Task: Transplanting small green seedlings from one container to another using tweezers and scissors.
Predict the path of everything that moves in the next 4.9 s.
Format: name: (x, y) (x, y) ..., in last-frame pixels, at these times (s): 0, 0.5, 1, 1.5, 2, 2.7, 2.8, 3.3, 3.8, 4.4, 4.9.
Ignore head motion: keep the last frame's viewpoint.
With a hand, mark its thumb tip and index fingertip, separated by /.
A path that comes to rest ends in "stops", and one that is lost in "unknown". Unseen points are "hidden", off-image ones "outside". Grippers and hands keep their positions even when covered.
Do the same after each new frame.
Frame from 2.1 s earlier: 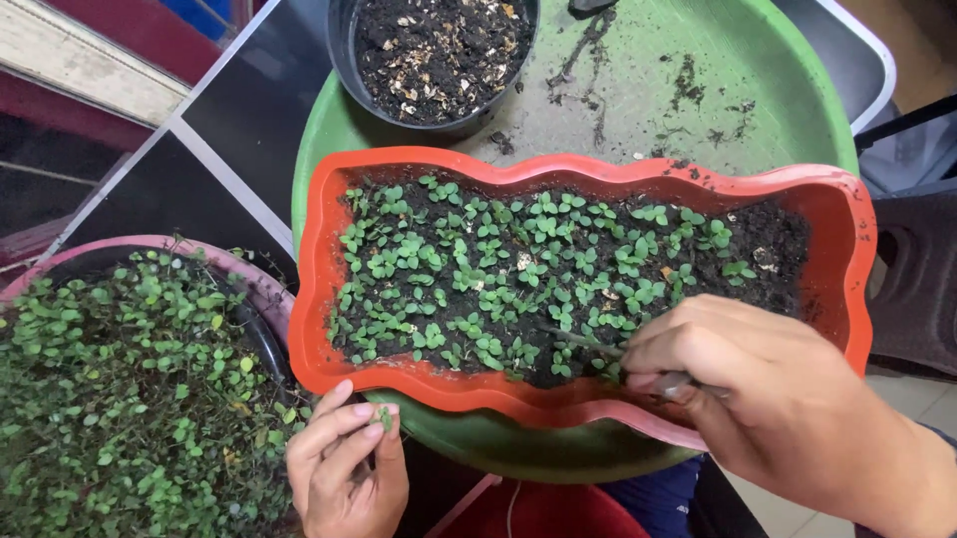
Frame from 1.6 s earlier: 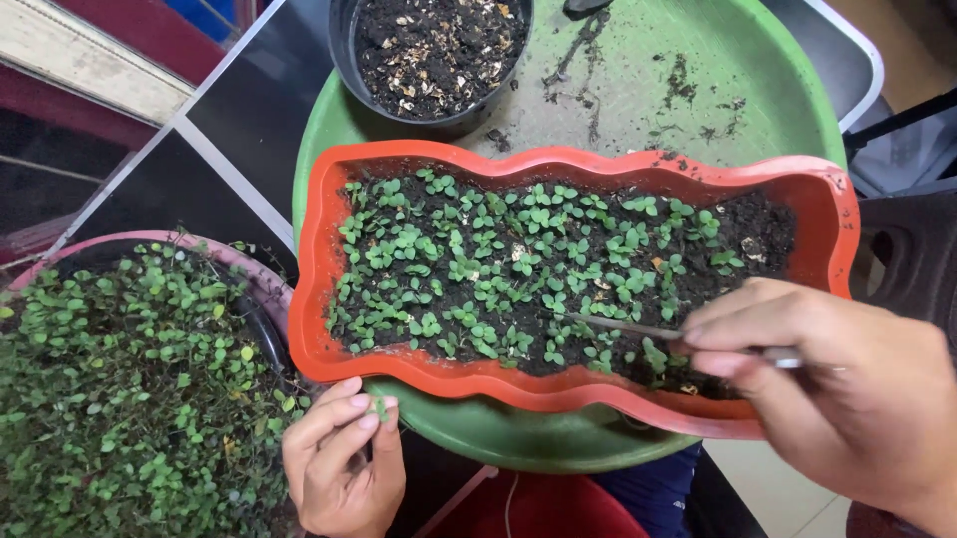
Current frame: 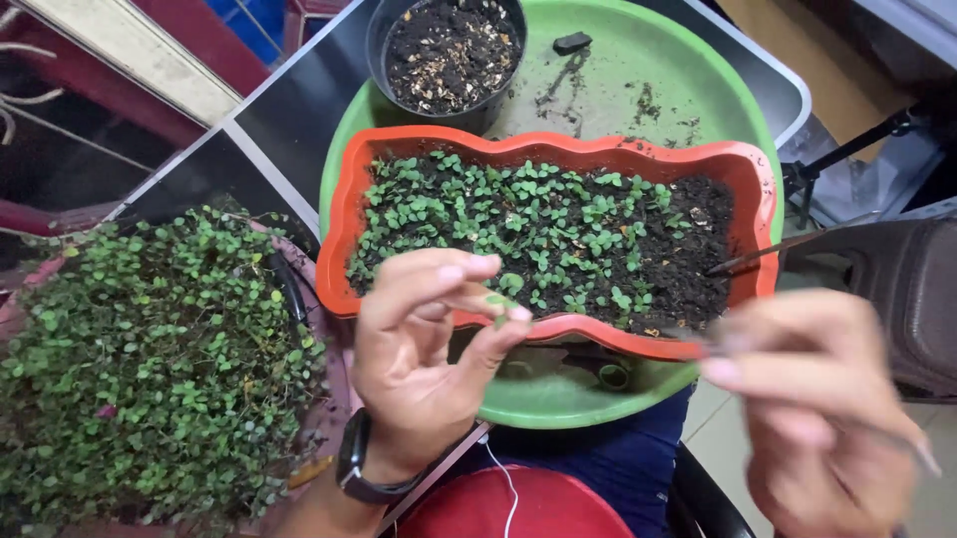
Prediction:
metal tweezers: (808, 398) (667, 281) (663, 283) (664, 287) (667, 285) (685, 295) (686, 293) (688, 295) (657, 264) (603, 242) (585, 238)
small green seedling cutting: (501, 305) (532, 336) (537, 335) (543, 340) (552, 331) (601, 323) (607, 324) (600, 342) (573, 297) (546, 258) hidden
left hand: (515, 321)/(451, 274) (523, 345)/(493, 313) (527, 344)/(498, 315) (533, 352)/(512, 322) (545, 374)/(500, 323) (544, 354)/(540, 353) (544, 353)/(540, 352) (540, 351)/(536, 351) (457, 341)/(453, 323) (458, 362)/(456, 339) (456, 369)/(454, 342)
right hand: (775, 377)/(731, 352) (679, 285)/(671, 260) (664, 295)/(670, 269) (664, 303)/(672, 278) (672, 293)/(681, 274) (713, 295)/(721, 279) (712, 295)/(721, 277) (703, 303)/(714, 288) (650, 268)/(662, 262) (587, 258)/(588, 246) (567, 248)/(571, 244)

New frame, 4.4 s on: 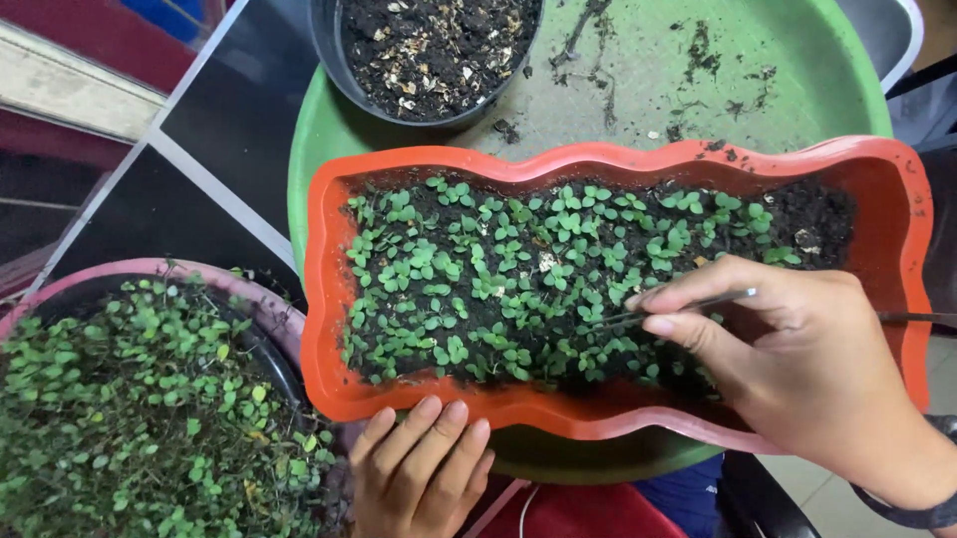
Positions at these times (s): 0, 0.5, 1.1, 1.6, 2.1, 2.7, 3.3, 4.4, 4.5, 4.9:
metal tweezers: (676, 308) (653, 308) (657, 309) (696, 296) (718, 297) (712, 298) (716, 302) (597, 311) (595, 309) (664, 314)
small green seedling cutting: (595, 329) hidden hidden (578, 350) (586, 354) (598, 369) (595, 356) hidden hidden hidden
left hand: (491, 454)/(485, 429) (489, 457)/(482, 430) (495, 459)/(477, 429) (567, 361)/(555, 337) (568, 361)/(554, 356) (554, 362)/(558, 363) (520, 359)/(515, 333) (458, 343)/(481, 322) (465, 345)/(490, 328) (504, 389)/(522, 357)
right hand: (654, 329)/(654, 312) (628, 325)/(632, 317) (629, 327)/(626, 317) (674, 303)/(677, 294) (697, 310)/(705, 293) (711, 306)/(721, 285) (691, 317)/(700, 304) (596, 312)/(584, 323) (591, 312)/(587, 324) (642, 329)/(625, 320)

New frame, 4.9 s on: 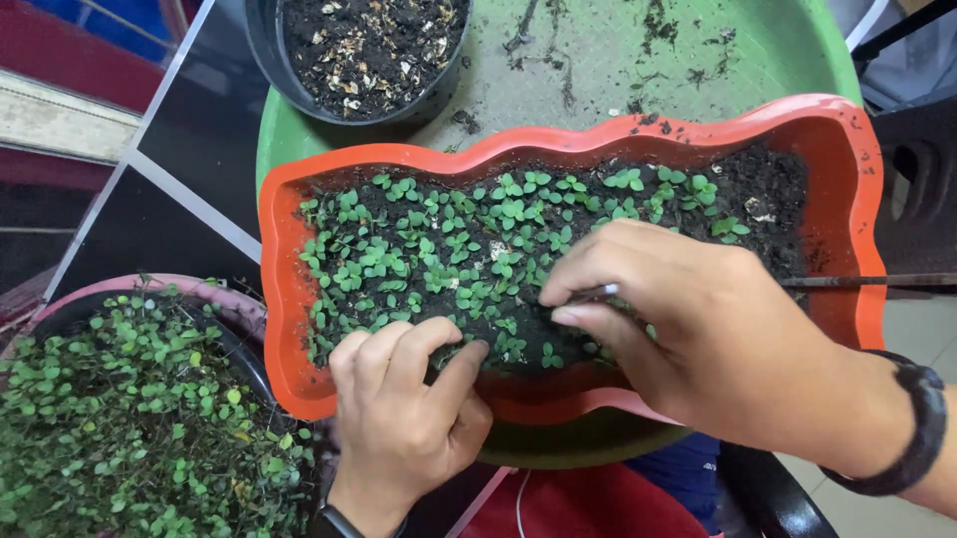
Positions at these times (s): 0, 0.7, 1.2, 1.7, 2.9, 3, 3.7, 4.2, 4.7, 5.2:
metal tweezers: (591, 294) (578, 328) (584, 314) (589, 340) outside outside (885, 112) stops
thin metal soil spatula: (873, 281) (873, 281) (873, 281) (873, 281) (873, 281) (873, 281) (873, 281) (877, 292) outside outside
left hand: (462, 378)/(480, 346) (460, 378)/(466, 355) (459, 379)/(466, 356) (489, 389)/(488, 320) (484, 389)/(482, 314) (484, 388)/(481, 313) (489, 390)/(473, 308) (680, 476)/(688, 410) (637, 443)/(646, 404) (621, 440)/(638, 409)
right hand: (568, 311)/(555, 303) (541, 340)/(531, 330) (545, 331)/(544, 320) (577, 344)/(571, 335) outside unknown

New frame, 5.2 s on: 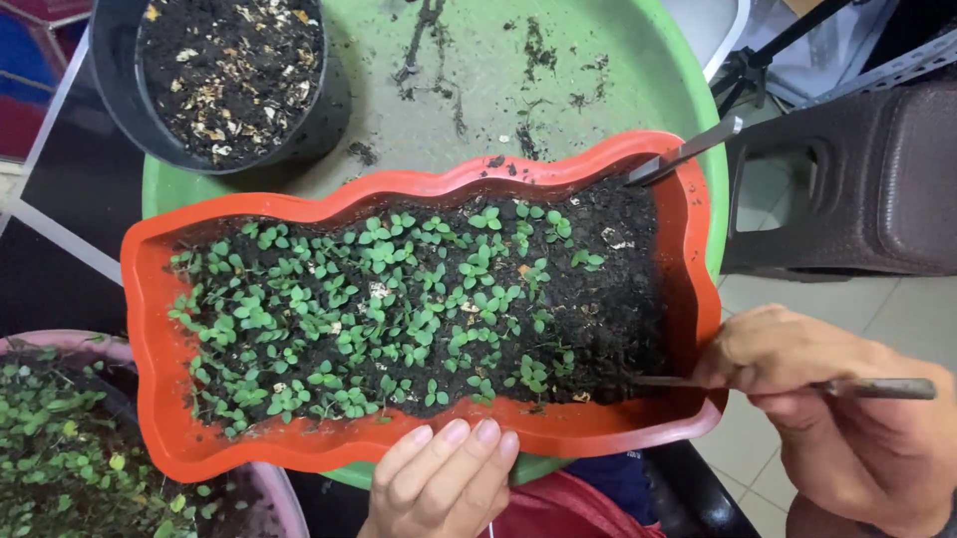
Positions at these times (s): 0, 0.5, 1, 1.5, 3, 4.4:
thin metal soil spatula: (778, 386) (760, 430) (729, 418) (658, 416) (702, 429) (669, 456)
left hand: (501, 473)/(514, 442) (506, 455)/(512, 442) (497, 443)/(509, 441) (505, 447)/(509, 442) (500, 451)/(508, 442) (502, 443)/(516, 440)
right hand: (790, 402)/(767, 391) (755, 434)/(736, 419) (701, 417)/(705, 406) (690, 445)/(698, 448) (738, 450)/(731, 440) (675, 489)/(656, 445)

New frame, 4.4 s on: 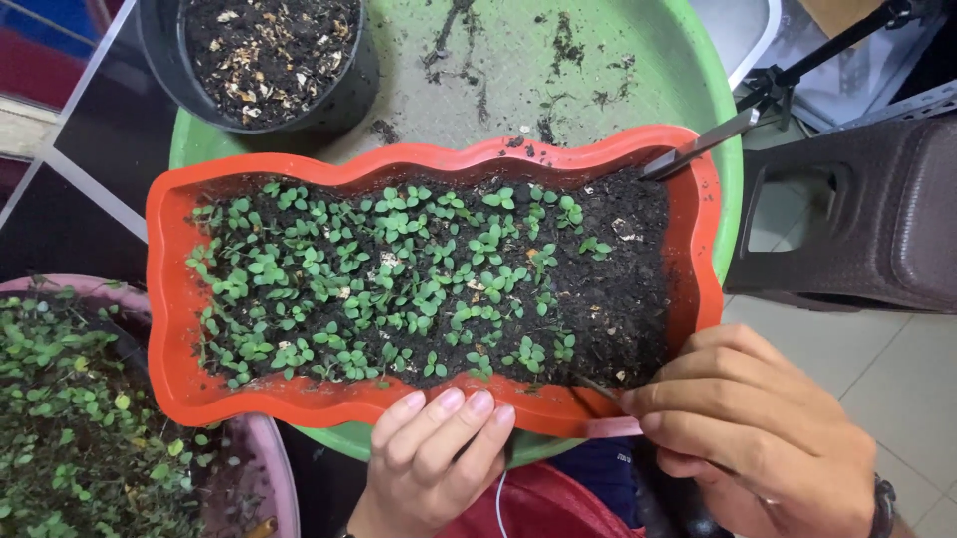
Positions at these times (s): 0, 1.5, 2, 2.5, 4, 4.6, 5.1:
thin metal soil spatula: (658, 429) (736, 167) hidden hidden hidden hidden hidden
black-handled scissors: hidden hidden (327, 484) (310, 511) hidden outside hidden
left hand: (495, 419)/(509, 416) (429, 519)/(448, 486) outside outside (30, 384)/(21, 383) outside outside
right hand: (661, 459)/(646, 419) (872, 259)/(954, 233) unknown

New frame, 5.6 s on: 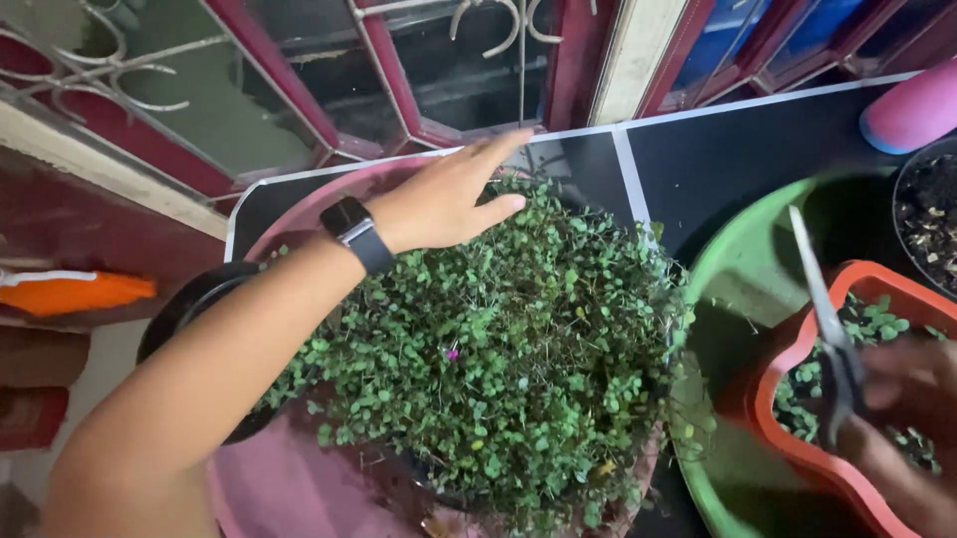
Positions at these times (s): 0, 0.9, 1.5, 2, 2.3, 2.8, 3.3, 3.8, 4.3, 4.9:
black-handled scissors: (834, 338) (641, 111) (590, 184) (660, 139) (599, 148) (631, 133) (652, 134) (617, 204) (602, 240) (593, 246)
left hand: (521, 199)/(527, 129) (532, 184)/(529, 186) (530, 162)/(527, 178) (529, 162)/(521, 179) (537, 162)/(534, 173) (508, 204)/(520, 151) (508, 213)/(528, 176) (483, 192)/(490, 150) (484, 174)/(492, 148) (503, 167)/(519, 140)
right hand: (827, 411)/(856, 373) (613, 164)/(617, 150) (577, 236)/(571, 225) (596, 195)/(619, 185) (543, 202)/(555, 176) (562, 178)/(588, 166) (580, 177)/(610, 166) (645, 249)/(637, 214) (649, 290)/(625, 221) (637, 286)/(612, 234)

